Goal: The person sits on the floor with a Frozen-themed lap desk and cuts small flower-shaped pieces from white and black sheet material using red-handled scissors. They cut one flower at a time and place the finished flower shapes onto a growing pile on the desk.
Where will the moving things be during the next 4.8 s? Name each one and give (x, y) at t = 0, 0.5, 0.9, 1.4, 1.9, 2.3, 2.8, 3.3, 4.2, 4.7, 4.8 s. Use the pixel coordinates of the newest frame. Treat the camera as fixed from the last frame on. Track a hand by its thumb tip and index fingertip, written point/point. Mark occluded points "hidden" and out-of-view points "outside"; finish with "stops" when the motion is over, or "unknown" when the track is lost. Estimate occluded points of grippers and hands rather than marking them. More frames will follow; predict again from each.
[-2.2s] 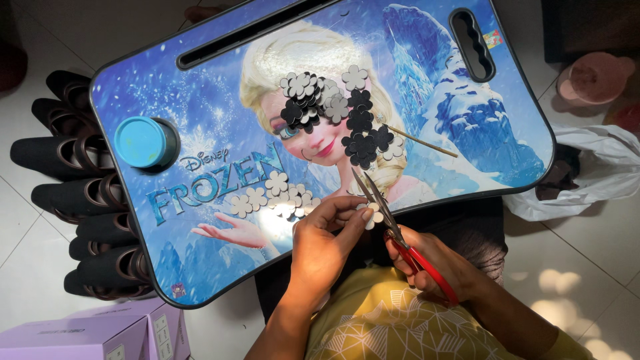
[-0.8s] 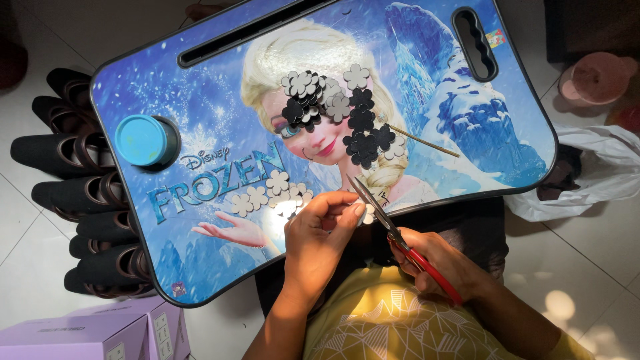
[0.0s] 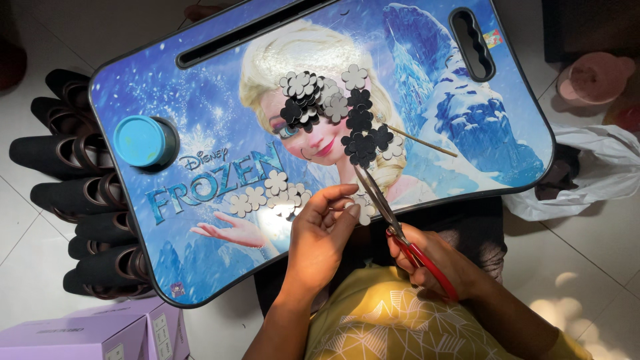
red-handled scissors: (399, 236) (397, 242) (398, 243) (399, 242) (416, 219) (418, 215) (411, 220) (400, 225) (401, 232) stops
small flower cutout: (362, 208) (366, 220) (365, 221) (361, 220) hidden hidden hidden hidden hidden hidden hidden
small flower cutout: hidden hidden hidden hidden hidden hidden (362, 161) (374, 193) (371, 203) stops
left hand: (355, 210)/(354, 189) (362, 218)/(336, 177) (362, 221)/(333, 170) (358, 221)/(329, 173) (306, 180)/(286, 148) (372, 156)/(363, 132) (347, 157)/(349, 143) (360, 190)/(352, 162) (366, 207)/(352, 172) stops
right hand: (418, 280)/(400, 258) (426, 281)/(390, 257) (409, 280)/(396, 257) (421, 283)/(407, 263) (440, 252)/(409, 244) (449, 246)/(409, 241) (435, 254)/(401, 244) (420, 264)/(393, 246) (411, 271)/(393, 250) (424, 272)/(404, 257) (424, 270)/(405, 258)

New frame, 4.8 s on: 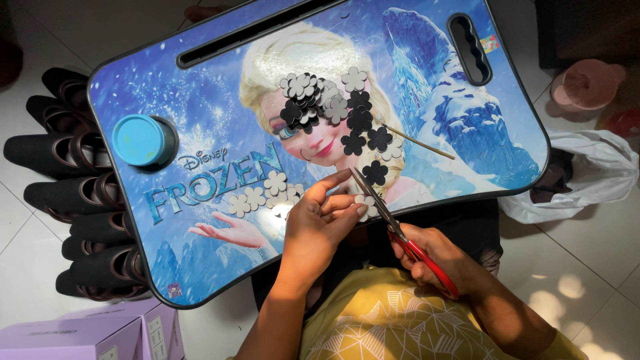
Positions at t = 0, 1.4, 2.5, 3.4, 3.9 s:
red-handled scissors: (399, 235) (405, 234) (420, 213) (413, 224) (403, 227)
left hand: (361, 209)/(348, 175) (354, 215)/(338, 168) (380, 188)/(381, 177) (343, 174)/(350, 175) (360, 187)/(355, 172)
right hand: (422, 271)/(403, 260) (422, 271)/(414, 258) (450, 241)/(411, 241) (439, 261)/(399, 244) (424, 268)/(396, 247)

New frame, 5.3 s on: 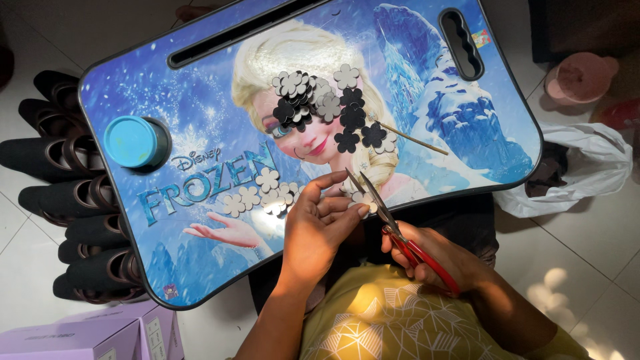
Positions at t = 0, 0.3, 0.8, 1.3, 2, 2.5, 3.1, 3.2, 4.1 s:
small flower cutout: (364, 203) (363, 203) (363, 205) (361, 207) (361, 200) (361, 199) (371, 208) (371, 209) (379, 211)
left hand: (361, 211)/(344, 178) (361, 212)/(343, 178) (362, 213)/(341, 178) (356, 209)/(334, 175) (357, 207)/(347, 178) (356, 203)/(346, 176) (367, 208)/(360, 198) (367, 207)/(359, 200) (377, 213)/(370, 205)
right hand: (419, 276)/(387, 251) (423, 275)/(391, 253) (426, 275)/(398, 256) (427, 278)/(401, 257) (430, 259)/(388, 242) (422, 272)/(380, 248) stops

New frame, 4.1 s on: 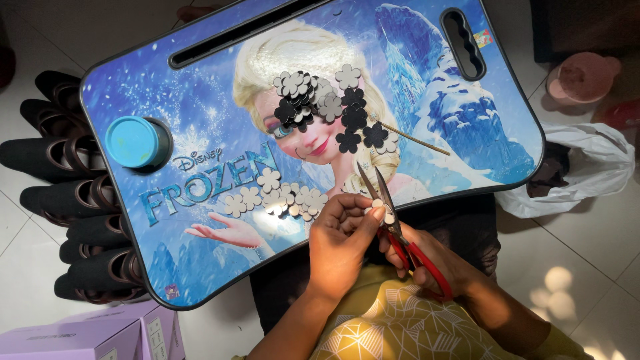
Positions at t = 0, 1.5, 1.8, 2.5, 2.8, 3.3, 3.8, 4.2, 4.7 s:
small flower cutout: (381, 211) (381, 213) (381, 214) (373, 214) (368, 214) (364, 216) (359, 214) (356, 204) (359, 203)
left hand: (379, 213)/(371, 206) (377, 213)/(370, 204) (376, 214)/(370, 204) (367, 215)/(363, 203) (365, 213)/(363, 203) (360, 213)/(358, 203) (354, 209)/(349, 200) (353, 209)/(341, 188) (354, 207)/(352, 191)
right hand: (424, 275)/(382, 247) (419, 274)/(383, 250) (418, 274)/(389, 251) (422, 274)/(398, 255) (416, 274)/(402, 257) (426, 279)/(405, 258) (422, 278)/(406, 258) (421, 267)/(401, 252) (413, 277)/(383, 251)

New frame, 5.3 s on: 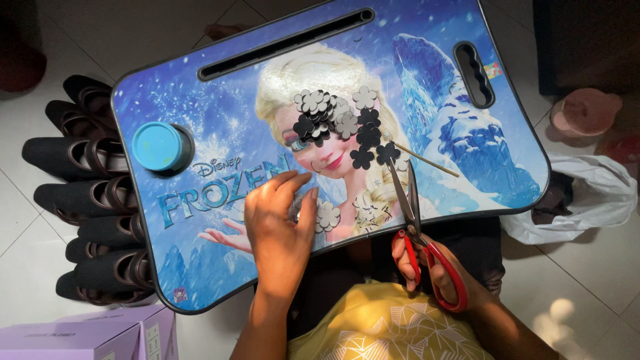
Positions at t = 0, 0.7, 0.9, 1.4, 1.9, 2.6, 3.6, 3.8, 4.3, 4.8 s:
red-handled scissors: (415, 235) (411, 233) (409, 232) (408, 230) (420, 232) (418, 231) (401, 245) (397, 250) stops
small flower cutout: hidden hidden hidden hidden hidden hidden (348, 206) (354, 212) (362, 222) (362, 224)
pile of black and white flower cutouts: (321, 116) (326, 121) (333, 125) (339, 127) (346, 132) stops
left hand: (313, 194)/(305, 177) (361, 156)/(363, 133) (333, 147)/(330, 124) (347, 148)/(337, 131) (349, 180)/(351, 167) (356, 180)/(343, 145) (352, 211)/(349, 181) (356, 216)/(354, 205) (363, 230)/(360, 223) (362, 231)/(360, 222)
right hand: (440, 272)/(397, 256) (435, 267)/(397, 254) (431, 263)/(396, 256) (439, 241)/(398, 263) (457, 250)/(407, 263) (448, 251)/(405, 263) (429, 283)/(389, 267) (421, 295)/(386, 267) (420, 300)/(385, 271) (417, 301)/(390, 275)

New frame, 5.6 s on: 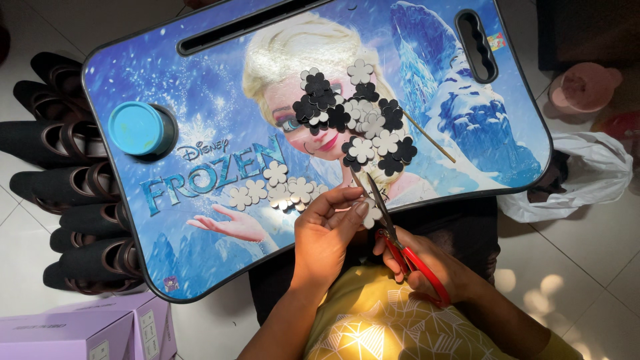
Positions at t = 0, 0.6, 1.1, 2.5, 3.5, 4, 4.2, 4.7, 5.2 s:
small flower cutout: (368, 212) (376, 215) (377, 214) (371, 219) (369, 221) (363, 217) (360, 215) (353, 211) (356, 210)
left hand: (361, 209)/(359, 193) (369, 212)/(365, 203) (371, 213)/(368, 202) (367, 219)/(356, 198) (370, 217)/(355, 193) (363, 215)/(346, 186) (361, 212)/(343, 184) (355, 209)/(335, 178) (351, 207)/(338, 178)
right hand: (418, 280)/(378, 251) (418, 278)/(382, 251) (419, 275)/(381, 250) (418, 281)/(393, 260) (420, 282)/(390, 259) (423, 281)/(398, 260) (424, 284)/(400, 261) (423, 282)/(404, 263) (421, 272)/(390, 250)

